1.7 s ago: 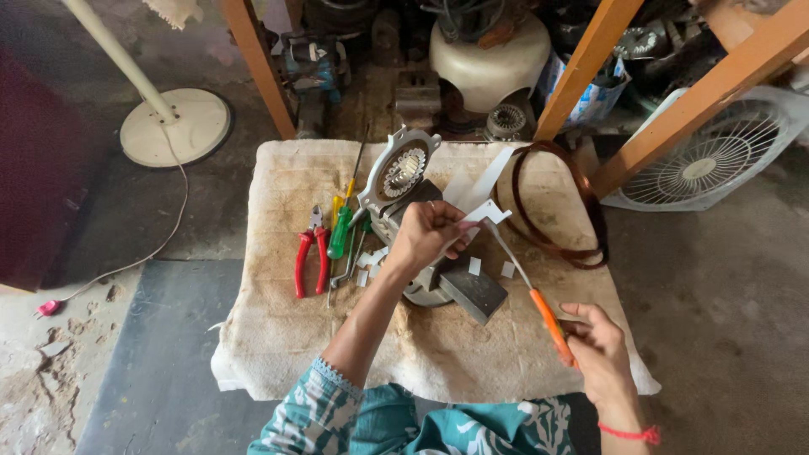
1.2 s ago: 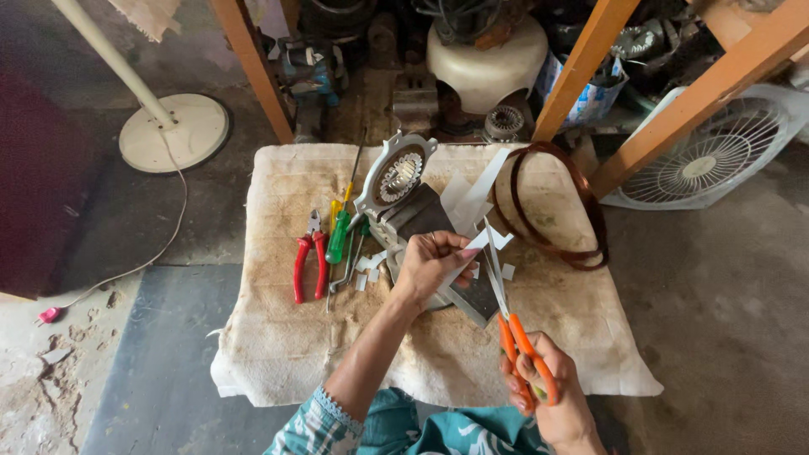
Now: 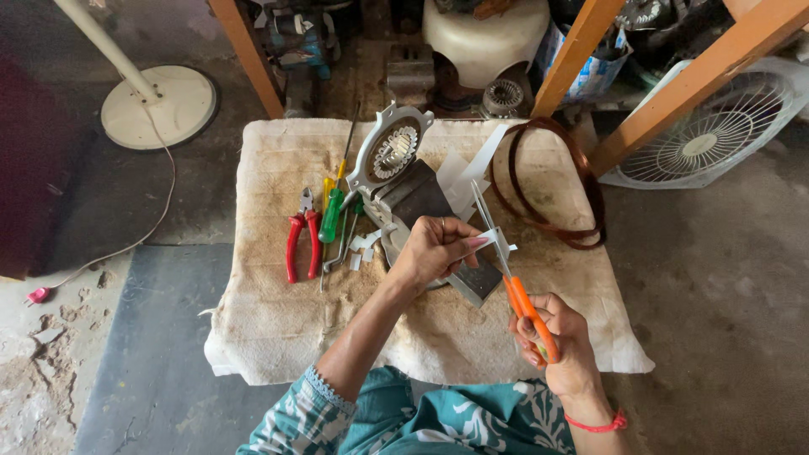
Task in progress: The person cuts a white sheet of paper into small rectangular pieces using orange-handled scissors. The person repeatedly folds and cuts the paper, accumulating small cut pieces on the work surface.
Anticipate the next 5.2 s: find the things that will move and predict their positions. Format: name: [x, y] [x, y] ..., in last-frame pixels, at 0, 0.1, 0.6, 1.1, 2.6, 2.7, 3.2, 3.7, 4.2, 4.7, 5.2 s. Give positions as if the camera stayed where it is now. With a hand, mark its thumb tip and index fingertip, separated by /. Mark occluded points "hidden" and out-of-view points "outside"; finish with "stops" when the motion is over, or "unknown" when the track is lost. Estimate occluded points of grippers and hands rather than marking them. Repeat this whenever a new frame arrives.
orange-handled scissors: [511, 278] [512, 279] [514, 282] [522, 264] [542, 301] stops
long white paper strip: [484, 239] [485, 238] [488, 237] [443, 217] [481, 178] [485, 179] [493, 189] [502, 188] [513, 191] [521, 201] [524, 203]
small white paper scrap: [511, 248] [512, 247] [514, 247] [504, 210] [504, 210] [504, 210] hidden hidden hidden hidden hidden
left hand: [481, 241]/[483, 242] [483, 239]/[484, 242] [487, 238]/[486, 241] [450, 202]/[455, 190] [476, 201]/[483, 190] [477, 202]/[483, 189] [480, 207]/[486, 208] [484, 204]/[489, 214] [477, 198]/[485, 210] [484, 207]/[485, 215] [490, 217]/[490, 216]
right hand: [524, 318]/[519, 306] [524, 320]/[520, 309] [525, 326]/[527, 315] [528, 294]/[542, 281] [475, 229]/[479, 233] [480, 224]/[484, 227] [492, 211]/[491, 212] [491, 207]/[493, 210] [491, 212]/[493, 210] [500, 211]/[493, 214] [503, 214]/[501, 215]

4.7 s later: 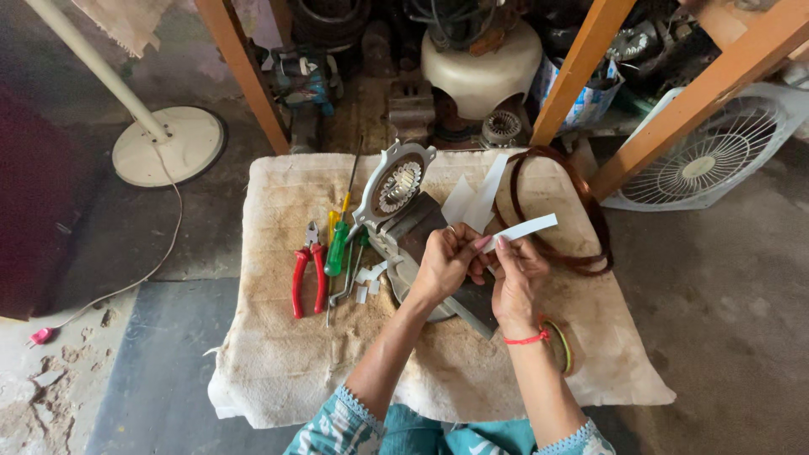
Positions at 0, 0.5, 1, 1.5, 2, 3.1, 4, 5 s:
orange-handled scissors: [550, 331] [550, 331] [550, 331] [550, 331] [550, 331] [550, 331] [550, 331] [516, 301]
long white paper strip: [520, 230] [523, 232] [525, 237] [525, 239] [524, 245] [527, 240] [524, 243] [511, 229]
right hand: [500, 240]/[493, 243] [503, 242]/[501, 244] [503, 242]/[501, 242] [505, 239]/[502, 239] [499, 241]/[497, 242] [502, 241]/[503, 238] [501, 244]/[499, 242] [526, 329]/[538, 311]

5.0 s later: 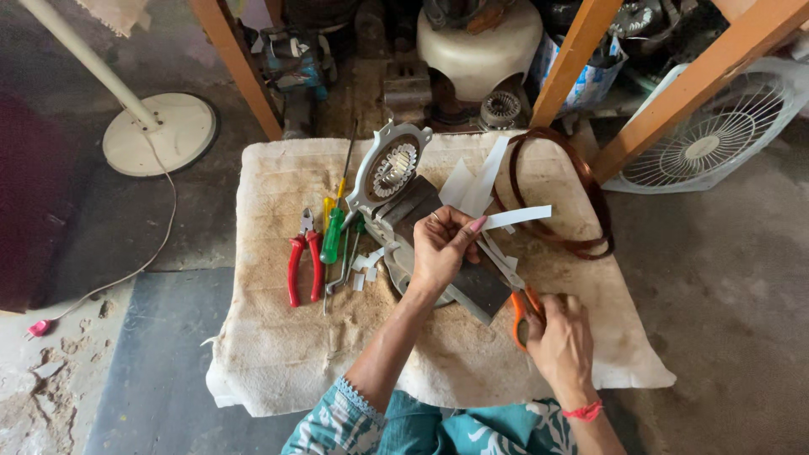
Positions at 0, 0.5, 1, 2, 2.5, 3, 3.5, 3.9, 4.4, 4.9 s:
orange-handled scissors: [518, 291] [519, 291] [542, 299] [507, 266] [510, 270] [509, 275] [533, 276] [519, 296] stops
long white paper strip: [513, 217] [513, 216] [498, 196] [511, 211] [519, 215] [518, 218] [497, 208] stops
left hand: [480, 221]/[476, 230] [481, 221]/[477, 228] [470, 210]/[468, 221] [481, 221]/[478, 228] [483, 221]/[480, 229] [484, 221]/[481, 230] [483, 221]/[485, 225] [490, 232]/[493, 227] [490, 236]/[490, 217] [489, 230]/[487, 212]
right hand: [529, 319]/[540, 301] [538, 332]/[547, 308] [562, 346]/[557, 318] [528, 304]/[514, 300] [522, 311]/[519, 307] [518, 318]/[517, 314] [541, 314]/[548, 297] [524, 241]/[520, 231] [503, 244]/[498, 237] [504, 241]/[509, 228]

